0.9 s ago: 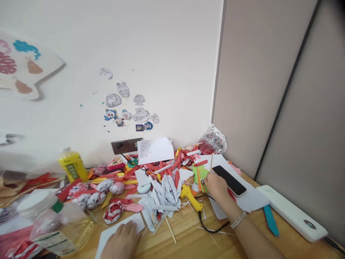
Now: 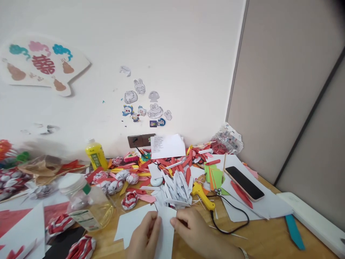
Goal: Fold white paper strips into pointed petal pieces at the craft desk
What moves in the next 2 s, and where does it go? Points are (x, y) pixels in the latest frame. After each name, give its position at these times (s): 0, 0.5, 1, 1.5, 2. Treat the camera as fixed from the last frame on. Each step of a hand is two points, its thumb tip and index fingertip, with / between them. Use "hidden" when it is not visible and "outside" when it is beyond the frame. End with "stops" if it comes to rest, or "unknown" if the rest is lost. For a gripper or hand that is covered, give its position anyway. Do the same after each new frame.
white paper strip: (165, 232) (168, 230) (173, 234) stops
left hand: (161, 216)/(164, 222) (173, 232)/(174, 217) (177, 231)/(180, 234) (176, 230)/(178, 247) (177, 229)/(177, 248)
right hand: (172, 220)/(181, 232) (173, 216)/(178, 226) (173, 213)/(179, 220) (173, 214)/(180, 223) (174, 212)/(181, 225)

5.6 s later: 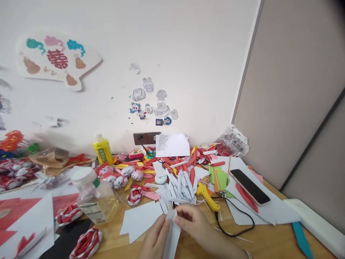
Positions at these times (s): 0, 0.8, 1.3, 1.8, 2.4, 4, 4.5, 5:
white paper strip: (172, 236) (176, 247) (174, 234) (178, 240) (183, 251) hidden hidden (174, 203)
left hand: (171, 221)/(173, 221) (178, 223)/(177, 238) unknown
right hand: (174, 219)/(174, 222) (177, 226)/(173, 223) (177, 232)/(171, 226) (176, 226)/(173, 227) (177, 225)/(175, 228) (178, 230)/(175, 231) (176, 221)/(179, 225) (174, 224)/(173, 228)

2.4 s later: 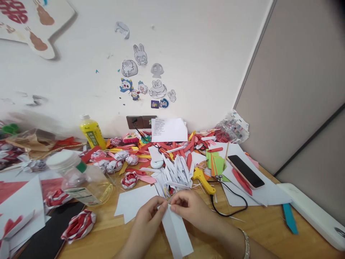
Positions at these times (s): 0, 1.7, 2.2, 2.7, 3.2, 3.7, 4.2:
white paper strip: (176, 231) hidden hidden (169, 187) (165, 187) (160, 192) (161, 197)
right hand: (171, 208)/(169, 210) (172, 211)/(169, 211) (170, 203)/(174, 206) (168, 207)/(168, 210) (170, 202)/(171, 206) (171, 206)/(168, 207) (170, 206)/(169, 192)

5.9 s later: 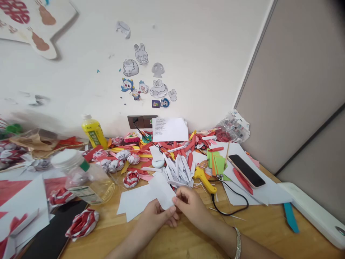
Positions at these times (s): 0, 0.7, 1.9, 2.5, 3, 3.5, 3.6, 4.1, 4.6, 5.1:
white paper strip: (163, 191) (160, 194) (167, 187) (168, 205) (176, 219) (175, 220) (176, 219) (176, 222) (175, 226) (172, 228)
left hand: (179, 206)/(177, 212) (170, 197)/(173, 224) (172, 198)/(169, 211) (173, 201)/(170, 209) (174, 201)/(173, 213) (171, 197)/(172, 208) (172, 198)/(173, 211) stops
right hand: (174, 199)/(177, 203) (168, 209)/(174, 214) (171, 197)/(178, 211) (175, 199)/(171, 195) (174, 199)/(175, 205) (174, 203)/(167, 199) (175, 198)/(170, 203) (173, 203)/(172, 204) (174, 204)/(173, 205) (172, 205)/(175, 212)

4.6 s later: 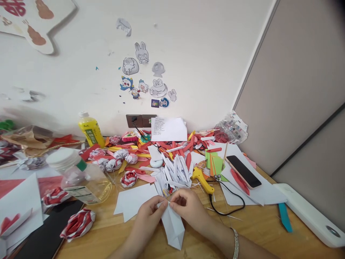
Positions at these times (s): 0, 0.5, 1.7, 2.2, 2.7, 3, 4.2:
white paper strip: (173, 226) (169, 228) (169, 188) (169, 188) (169, 189) (170, 189) (172, 196)
left hand: (169, 200)/(170, 209) (170, 201)/(171, 210) (170, 197)/(167, 208) (172, 198)/(169, 208) (174, 203)/(170, 208) (173, 200)/(170, 208) (161, 193)/(163, 191)
right hand: (172, 204)/(171, 205) (170, 205)/(173, 212) (168, 207)/(170, 211) (173, 201)/(171, 200) (173, 204)/(170, 201) (173, 204)/(170, 201) (180, 189)/(176, 187)

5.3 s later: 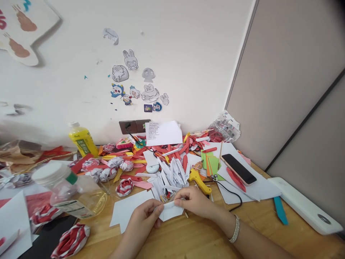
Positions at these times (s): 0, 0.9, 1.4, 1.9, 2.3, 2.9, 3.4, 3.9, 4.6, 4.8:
white paper strip: (171, 211) (170, 219) (170, 225) (169, 222) (168, 225) (168, 228) (168, 227) (171, 213) (162, 197) (162, 198)
left hand: (166, 203)/(165, 211) (168, 209)/(170, 219) (169, 212)/(172, 221) (171, 212)/(171, 222) (171, 214)/(171, 226) (171, 213)/(170, 228) (170, 214)/(168, 227) (169, 211)/(166, 228) (167, 204)/(164, 217) (167, 205)/(165, 214)
right hand: (175, 202)/(173, 205) (170, 212)/(171, 217) (172, 212)/(170, 214) (171, 211)/(168, 211) (171, 212)/(169, 214) (171, 212)/(172, 219) (171, 208)/(171, 213) (176, 196)/(175, 201) (169, 204)/(173, 209) (170, 202)/(173, 207)

